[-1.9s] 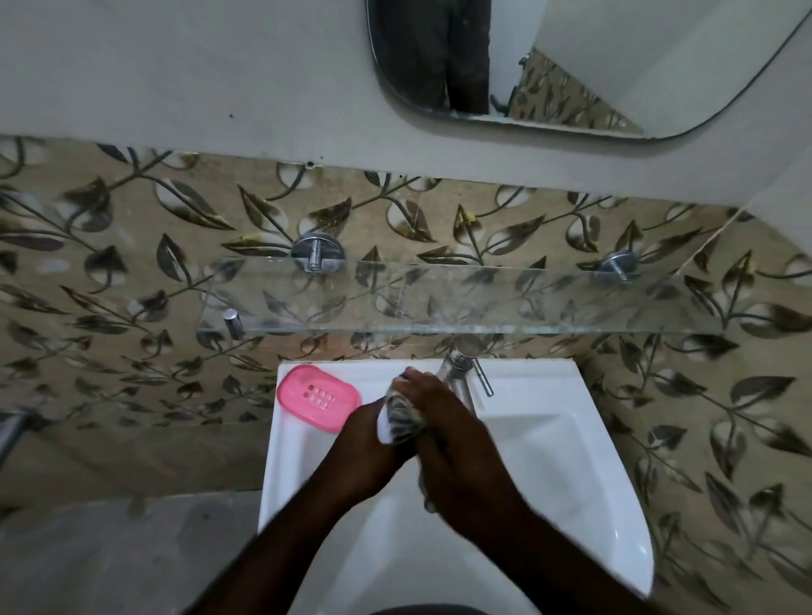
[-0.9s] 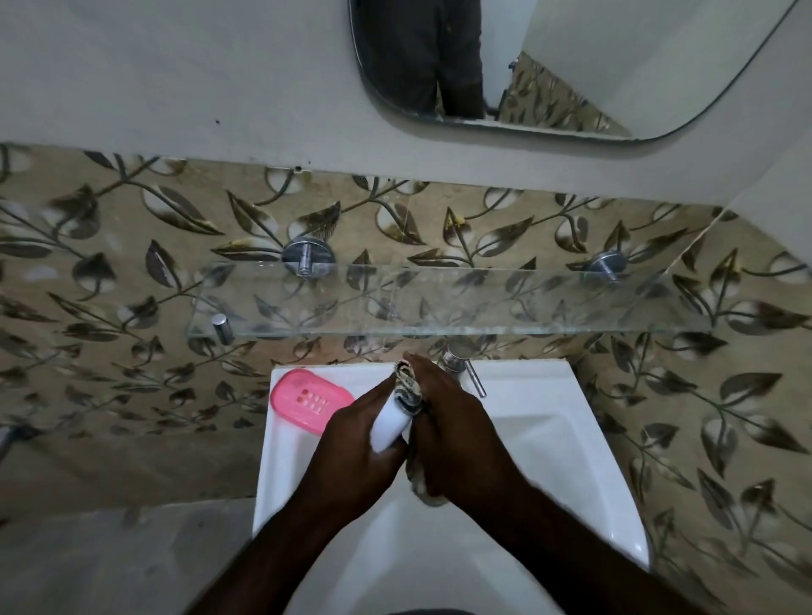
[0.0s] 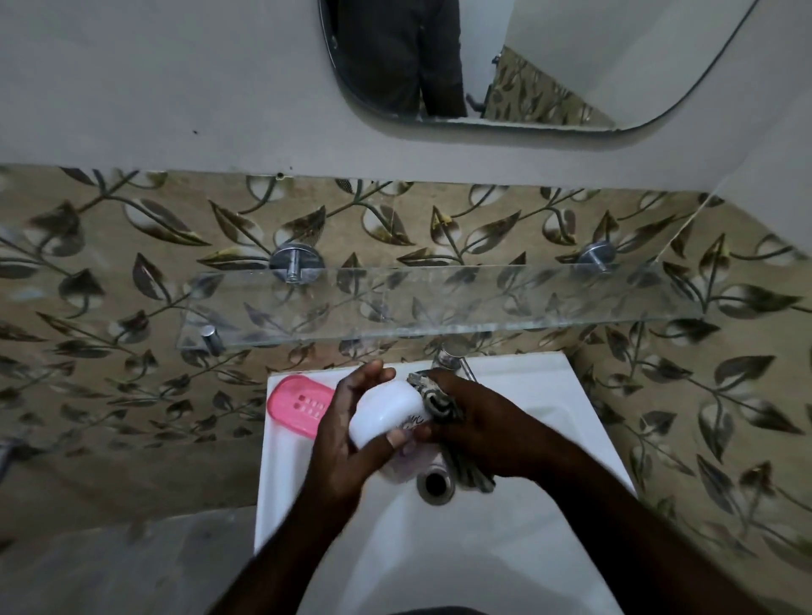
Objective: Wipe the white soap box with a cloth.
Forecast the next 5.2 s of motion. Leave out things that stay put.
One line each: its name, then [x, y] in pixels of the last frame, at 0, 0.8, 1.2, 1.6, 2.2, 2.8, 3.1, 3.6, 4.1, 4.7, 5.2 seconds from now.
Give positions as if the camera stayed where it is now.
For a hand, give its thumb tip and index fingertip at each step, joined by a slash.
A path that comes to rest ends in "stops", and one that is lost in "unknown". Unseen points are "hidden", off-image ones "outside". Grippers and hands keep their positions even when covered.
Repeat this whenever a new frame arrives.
white soap box with pink label: [391, 425] [414, 423] [400, 421] [397, 435] [394, 429] [409, 444] [397, 420] [389, 426] [377, 428] [391, 428] [392, 442]
dark and white striped cloth: [447, 420] [433, 395] [422, 396] [406, 414] [420, 402] [464, 446] [441, 433] [406, 408] [390, 412] [427, 406] [417, 418]
left hand: [403, 431]/[388, 371] [423, 436]/[419, 446] [413, 433]/[410, 437] [417, 437]/[417, 444] [407, 449]/[392, 452] [421, 463]/[430, 438] [417, 444]/[408, 445] [406, 434]/[395, 446] [405, 429]/[395, 435] [405, 421]/[406, 394] [408, 436]/[415, 412]
right hand: [415, 427]/[401, 390] [456, 403]/[427, 358] [451, 415]/[424, 358] [427, 419]/[403, 368] [433, 404]/[401, 361] [435, 409]/[425, 384] [431, 411]/[416, 376] [429, 422]/[403, 369] [418, 422]/[386, 366] [431, 418]/[416, 359] [429, 431]/[415, 372]

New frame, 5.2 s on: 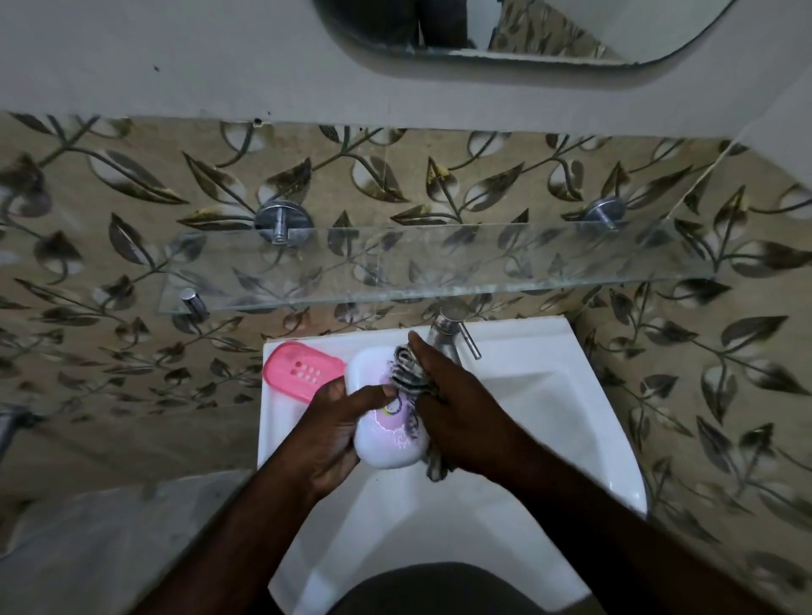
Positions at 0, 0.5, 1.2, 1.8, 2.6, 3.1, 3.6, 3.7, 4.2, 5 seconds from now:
white soap box with pink label: [387, 407] [370, 378] [363, 383] [369, 394] [350, 372] [352, 372] [349, 366] [337, 355] [342, 373] [364, 405]
dark and white striped cloth: [414, 383] [424, 419] [448, 385] [372, 360] [345, 379] [362, 365] [360, 363] [346, 412] [381, 403] [358, 370]
left hand: [403, 401]/[411, 378] [373, 353]/[367, 341] [329, 342]/[369, 337] [344, 340]/[390, 335] [324, 326]/[370, 332] [318, 329]/[371, 326] [305, 325]/[366, 321] [299, 322]/[363, 326] [307, 333]/[360, 333] [341, 343]/[384, 342]
right hand: [426, 396]/[412, 337] [425, 400]/[398, 351] [446, 354]/[441, 340] [393, 388]/[366, 344] [381, 414]/[329, 344] [382, 376]/[347, 328] [391, 383]/[346, 340] [384, 438]/[330, 396] [408, 410]/[365, 376] [387, 381]/[345, 337]

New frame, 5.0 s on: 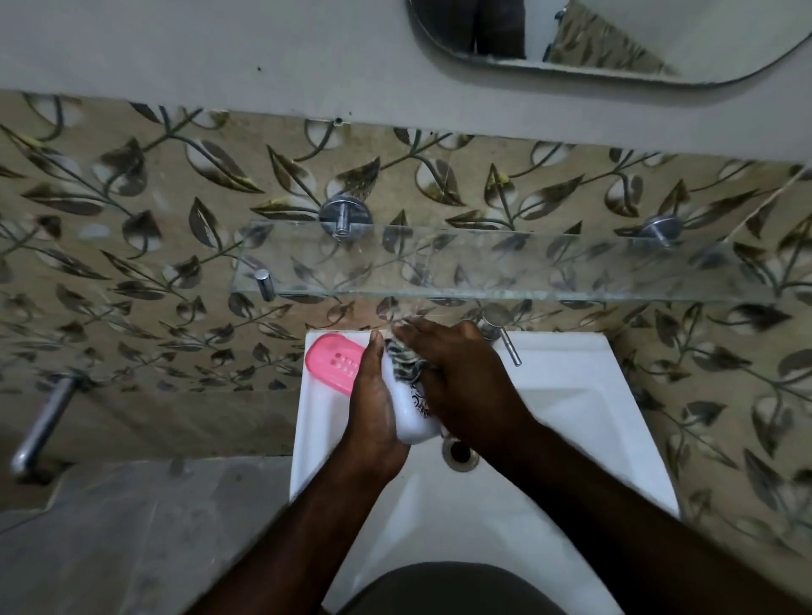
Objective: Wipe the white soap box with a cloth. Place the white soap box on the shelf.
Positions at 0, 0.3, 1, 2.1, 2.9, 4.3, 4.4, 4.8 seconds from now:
white soap box with pink label: [410, 396] [386, 370] [430, 400] [496, 367] [611, 242] [585, 250] stops
dark and white striped cloth: [406, 361] [404, 411] [479, 400] [548, 474] [598, 397] [444, 426] stops
left hand: [391, 334]/[435, 337] [357, 325]/[404, 337] [417, 348]/[450, 369] [528, 355]/[490, 314] [634, 265]/[606, 194] [367, 366]/[362, 388] [344, 369]/[339, 388] [329, 380]/[335, 393]
right hand: [434, 375]/[395, 329] [428, 422]/[387, 391] [479, 377]/[454, 344] [539, 434]/[512, 420] [610, 357]/[583, 342] [440, 376]/[427, 399] [433, 377]/[422, 399] [427, 385]/[419, 400]

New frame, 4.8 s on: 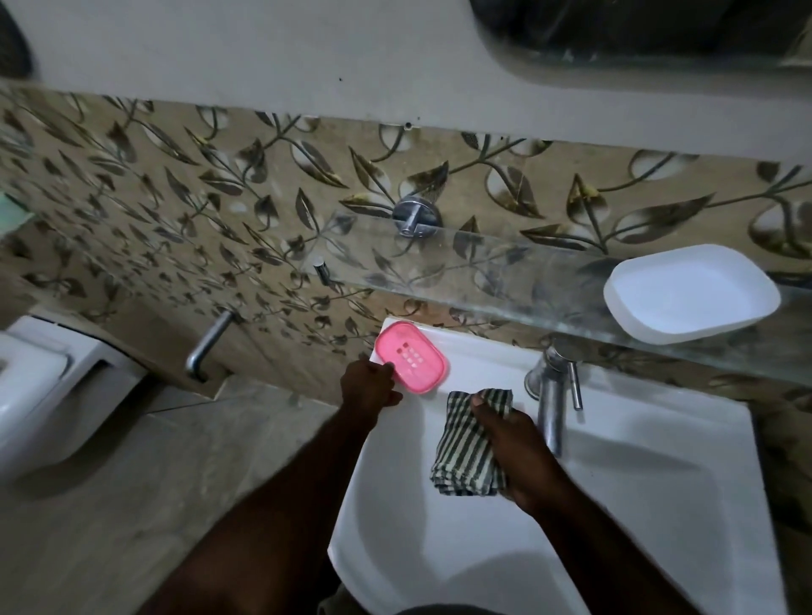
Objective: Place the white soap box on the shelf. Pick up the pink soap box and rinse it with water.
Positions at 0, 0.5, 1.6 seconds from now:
pink perforated soap box: [410, 356] [428, 382] [453, 436]
dark and white striped cloth: [469, 444] [506, 462] [518, 514]
left hand: [390, 366]/[390, 379] [397, 384]/[399, 391] [418, 384]/[479, 400]
right hand: [469, 399]/[459, 411] [499, 422]/[497, 422] [504, 462]/[493, 442]

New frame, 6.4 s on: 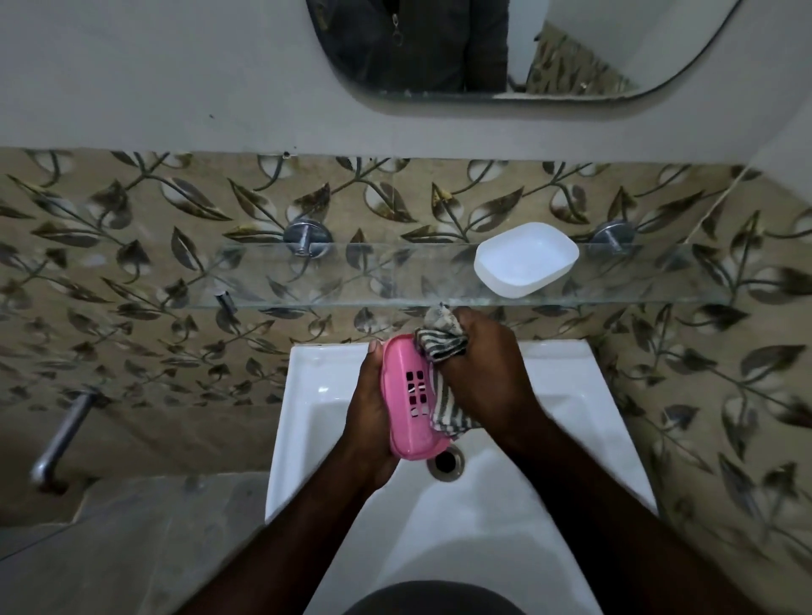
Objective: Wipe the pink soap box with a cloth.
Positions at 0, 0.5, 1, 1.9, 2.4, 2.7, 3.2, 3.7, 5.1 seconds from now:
pink perforated soap box: hidden [410, 388] [409, 384] [402, 382] [392, 386] [406, 399] [398, 378] [389, 368] [397, 370]
dark and white striped cloth: [445, 365] [437, 357] [444, 362] [442, 372] [430, 376] [442, 372] [444, 389] [426, 452] [439, 391]
right hand: [434, 347]/[432, 341] [428, 339]/[428, 335] [429, 338]/[433, 340] [430, 350]/[434, 350] [420, 361]/[422, 359] [427, 351]/[431, 350] [421, 373]/[434, 378] [392, 411]/[400, 419] [443, 394]/[437, 388]

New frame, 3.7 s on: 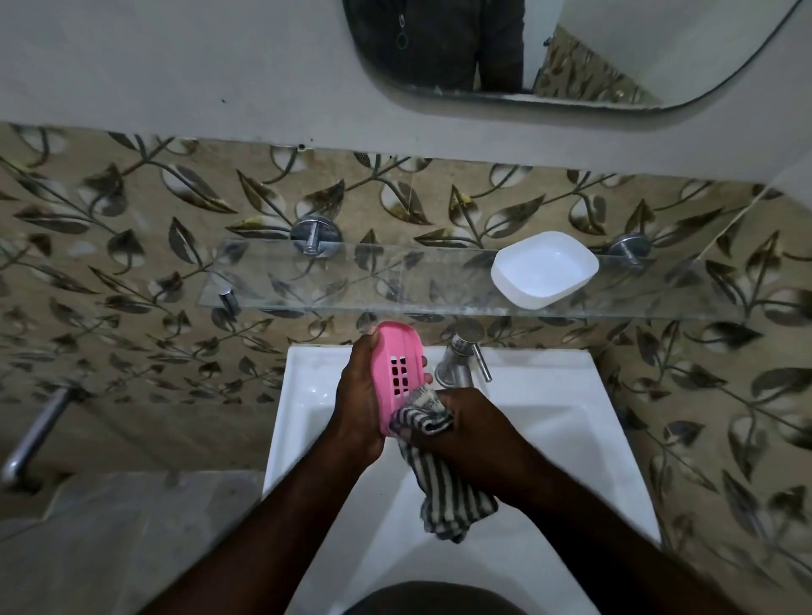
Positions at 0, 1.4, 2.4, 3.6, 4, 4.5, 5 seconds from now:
pink perforated soap box: [398, 375] [408, 379] [409, 369] [409, 382] [408, 400] [414, 395] [416, 396]
dark and white striped cloth: [438, 467] [451, 402] [441, 456] [467, 410] [422, 379] [408, 375] [420, 397]
left hand: [379, 334]/[418, 352] [381, 333]/[427, 352] [375, 334]/[426, 353] [381, 339]/[431, 344] [405, 340]/[446, 354] [396, 344]/[437, 356] [396, 347]/[444, 368]
right hand: [403, 423]/[411, 431] [455, 405]/[449, 399] [402, 417]/[419, 434] [468, 346]/[453, 349] [428, 378]/[413, 355] [423, 390]/[404, 359] [433, 402]/[409, 384]

